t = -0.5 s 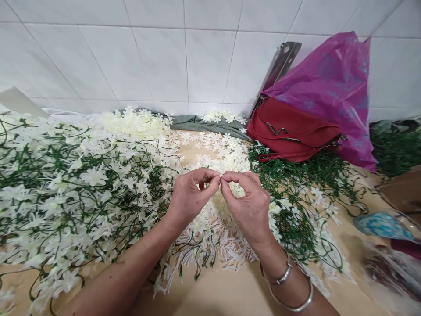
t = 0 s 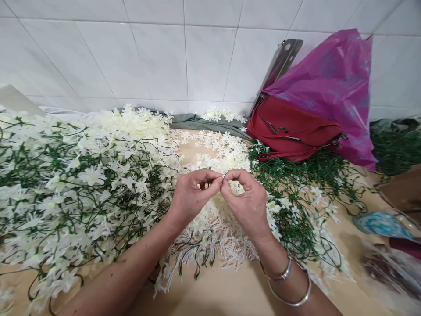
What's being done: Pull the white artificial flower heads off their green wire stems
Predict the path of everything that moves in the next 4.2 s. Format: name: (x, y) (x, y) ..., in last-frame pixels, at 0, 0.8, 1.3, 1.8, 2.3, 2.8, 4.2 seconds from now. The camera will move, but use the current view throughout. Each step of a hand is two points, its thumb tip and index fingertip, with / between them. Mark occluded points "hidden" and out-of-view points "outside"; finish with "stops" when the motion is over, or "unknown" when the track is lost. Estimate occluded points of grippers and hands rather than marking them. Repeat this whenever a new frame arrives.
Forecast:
left hand: (220, 181)/(225, 183) (220, 178)/(217, 182) (221, 177)/(220, 180) (220, 177)/(218, 181) (220, 176)/(218, 181) (221, 176)/(218, 181) (224, 175)/(217, 185)
right hand: (225, 181)/(225, 182) (221, 179)/(220, 177) (224, 178)/(221, 179) (224, 180)/(218, 179) (222, 180)/(216, 179) (221, 181)/(215, 178) (226, 173)/(225, 178)

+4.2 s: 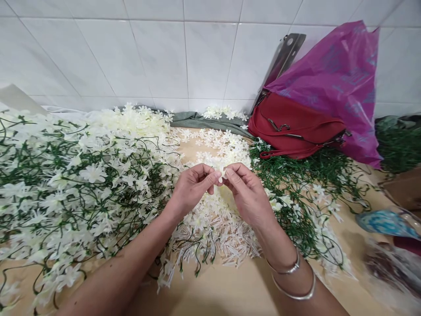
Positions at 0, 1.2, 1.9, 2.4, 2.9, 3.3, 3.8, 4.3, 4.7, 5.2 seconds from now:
white artificial flower head: (222, 176) (213, 168) (212, 167) (217, 166) (222, 171) (224, 171) (222, 170) (222, 172) (222, 171) (225, 169)
left hand: (225, 172)/(217, 183) (216, 165)/(216, 174) (216, 165)/(209, 168) (218, 166)/(215, 170) (225, 172)/(221, 175) (227, 171)/(223, 175) (224, 168)/(220, 173) (225, 170)/(222, 174) (227, 170)/(220, 173) (223, 172)/(223, 174)
right hand: (227, 170)/(225, 176) (224, 178)/(222, 176) (234, 215)/(231, 224) (230, 172)/(229, 171) (230, 172)/(230, 175) (230, 171)/(231, 174) (229, 170)/(228, 175) (228, 172)/(230, 174) (226, 173)/(227, 175) (224, 173)/(227, 168)

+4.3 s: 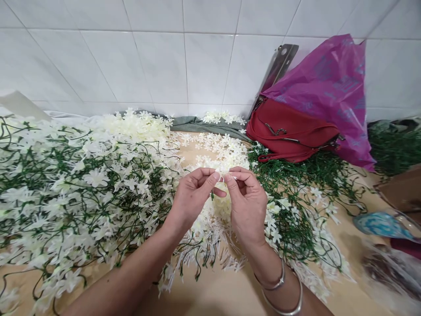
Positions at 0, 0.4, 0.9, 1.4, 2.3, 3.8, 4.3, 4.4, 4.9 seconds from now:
white artificial flower head: (221, 176) (222, 174) (224, 173) (232, 173) (233, 175) (228, 177) (223, 178) (222, 178) (228, 179)
green wire stem: hidden hidden hidden (217, 173) (218, 178) (212, 200) (211, 202) stops
left hand: (224, 174)/(221, 178) (226, 174)/(219, 176) (222, 175)/(222, 178) (209, 166)/(213, 161) (222, 180)/(233, 170) (223, 177)/(223, 183) (222, 178)/(221, 184) stops
right hand: (227, 175)/(229, 178) (225, 176)/(227, 178) (223, 176)/(226, 171) (236, 172)/(241, 171) (234, 173)/(238, 173) (227, 178)/(228, 176) (222, 179)/(225, 179) (223, 179)/(226, 178) (227, 180)/(230, 179)

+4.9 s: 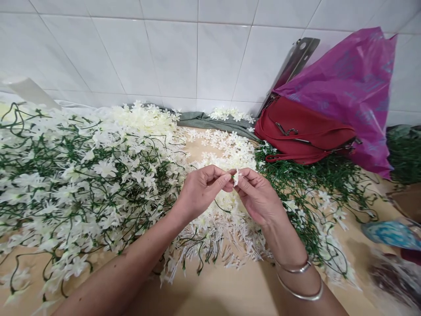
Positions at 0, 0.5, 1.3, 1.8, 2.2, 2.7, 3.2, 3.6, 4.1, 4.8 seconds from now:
white artificial flower head: hidden hidden (226, 181) (230, 182) (221, 172) (221, 171) (225, 172) (227, 178) (228, 186) (232, 177)
left hand: (231, 176)/(230, 184) (202, 162)/(202, 162) (225, 185)/(226, 180) (227, 182)/(228, 179) (222, 173)/(218, 172) (226, 169)/(219, 177) (228, 172)/(225, 172) (232, 173)/(224, 181) (237, 179)/(224, 188) (230, 175)/(228, 178)
right hand: (236, 178)/(238, 178) (238, 174)/(235, 172) (228, 182)/(230, 179) (229, 180)/(232, 179) (236, 191)/(238, 195) (254, 240)/(244, 240) (254, 207)/(247, 208) (244, 177)/(242, 175) (229, 183)/(230, 183) (240, 178)/(237, 174)

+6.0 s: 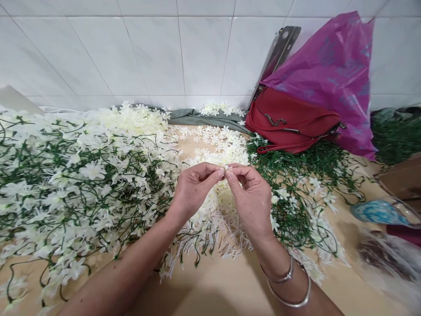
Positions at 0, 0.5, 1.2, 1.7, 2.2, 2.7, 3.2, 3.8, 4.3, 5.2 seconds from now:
white artificial flower head: (224, 171) (228, 170) (238, 170) (240, 169) (238, 169) (239, 168) (238, 171) (238, 173) (235, 172) (231, 173)
green wire stem: hidden hidden hidden (216, 190) (209, 182) (209, 184) (206, 184) (204, 196) stops
left hand: (228, 172)/(226, 173) (227, 172)/(226, 171) (211, 229)/(210, 221) (214, 187)/(212, 190) (216, 174)/(218, 173) (223, 175)/(226, 172) (221, 174)/(226, 170) (223, 174)/(226, 173) (223, 174)/(224, 175) (226, 176)/(223, 182)
right hand: (227, 171)/(229, 174) (229, 170)/(230, 171) (235, 169)/(236, 171) (237, 167)/(239, 169) (237, 167)/(241, 167) (237, 169)/(239, 168) (235, 170)/(235, 170) (236, 170)/(235, 170) (234, 169)/(233, 170) (229, 172)/(231, 174)

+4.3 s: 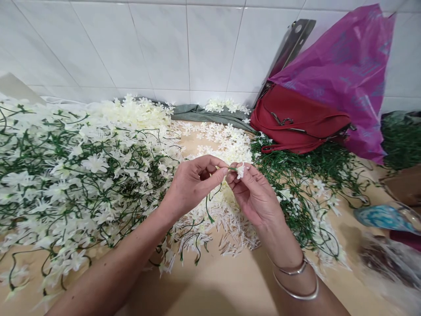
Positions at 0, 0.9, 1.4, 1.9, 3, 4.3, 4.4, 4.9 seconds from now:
white artificial flower head: hidden hidden hidden hidden hidden (238, 178) (237, 181) (227, 173)
left hand: (228, 172)/(228, 173) (231, 174)/(227, 181) (232, 176)/(229, 181) (231, 175)/(229, 181) (229, 174)/(227, 179) (232, 178)/(235, 174) (233, 181)/(232, 181) (225, 173)/(221, 178)
right hand: (239, 167)/(238, 168) (235, 171)/(235, 172) (235, 172)/(237, 174) (232, 173)/(235, 176) (230, 174)/(233, 173) (236, 187)/(241, 192) (233, 188)/(240, 196) (239, 181)/(243, 169)

